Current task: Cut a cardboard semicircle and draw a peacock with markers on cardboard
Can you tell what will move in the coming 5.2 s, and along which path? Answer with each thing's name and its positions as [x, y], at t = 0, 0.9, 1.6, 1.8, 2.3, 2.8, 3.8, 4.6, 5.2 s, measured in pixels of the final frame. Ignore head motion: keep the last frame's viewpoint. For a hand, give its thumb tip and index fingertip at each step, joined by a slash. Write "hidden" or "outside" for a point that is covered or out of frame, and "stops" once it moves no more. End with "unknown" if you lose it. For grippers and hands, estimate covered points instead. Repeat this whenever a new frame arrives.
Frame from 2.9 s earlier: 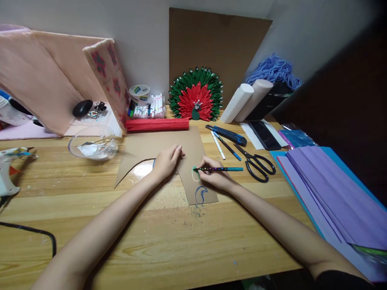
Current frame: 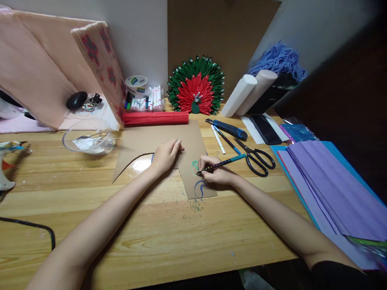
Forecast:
right hand: [202, 172]/[204, 170] [197, 167]/[208, 171] [199, 166]/[210, 171] [199, 166]/[210, 171] [200, 165]/[211, 170] [199, 166]/[210, 171] [197, 160]/[200, 160] [197, 161]/[204, 167] [196, 163]/[204, 169]

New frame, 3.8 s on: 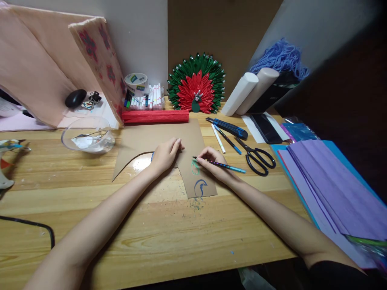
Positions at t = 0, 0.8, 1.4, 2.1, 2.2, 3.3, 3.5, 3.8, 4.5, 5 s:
right hand: [197, 159]/[200, 159] [197, 160]/[204, 166] [196, 162]/[204, 168] [196, 163]/[205, 168] [197, 161]/[204, 167] [199, 157]/[205, 164] [200, 156]/[205, 164] [197, 159]/[204, 166] [197, 161]/[205, 170] [196, 163]/[206, 171]

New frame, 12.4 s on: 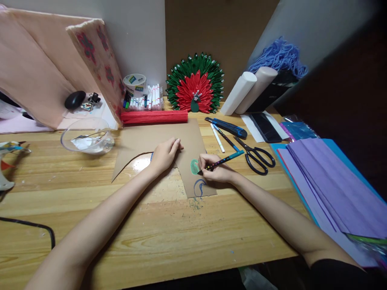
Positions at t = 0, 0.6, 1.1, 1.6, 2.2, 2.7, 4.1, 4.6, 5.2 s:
right hand: [202, 171]/[206, 169] [200, 163]/[204, 162] [200, 164]/[204, 164] [200, 164]/[205, 164] [201, 163]/[206, 164] [201, 165]/[206, 165] [202, 162]/[206, 161] stops

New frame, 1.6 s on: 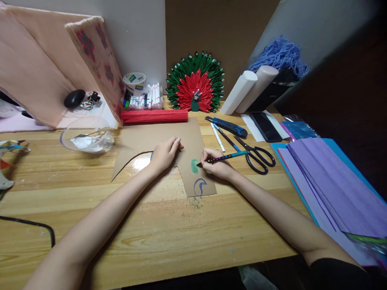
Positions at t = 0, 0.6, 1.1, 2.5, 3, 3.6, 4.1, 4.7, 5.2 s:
teal and black marker: [222, 158] [222, 158] [222, 160] [223, 159] [223, 159] [224, 158] [223, 155] [220, 160] [220, 148]
right hand: [201, 163]/[205, 163] [201, 162]/[206, 163] [202, 165]/[207, 164] [202, 161]/[206, 161] [202, 160]/[206, 161] [203, 160]/[207, 160] [201, 154]/[206, 156] [196, 156]/[199, 158] [195, 145]/[201, 153]

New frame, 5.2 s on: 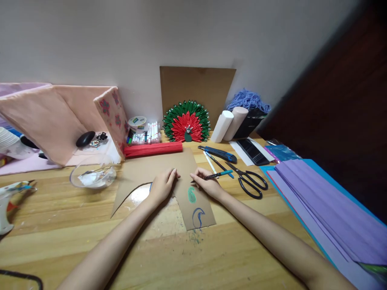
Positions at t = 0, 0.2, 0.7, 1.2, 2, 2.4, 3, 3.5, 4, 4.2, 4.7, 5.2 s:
right hand: [191, 175]/[196, 182] [191, 177]/[200, 186] [193, 182]/[202, 187] [194, 183]/[202, 187] [195, 179]/[203, 185] [195, 181]/[203, 187] [195, 181]/[203, 187] [192, 182]/[201, 189] [193, 181]/[201, 189] [192, 182]/[200, 190] [192, 182]/[200, 190] [191, 178]/[196, 184]

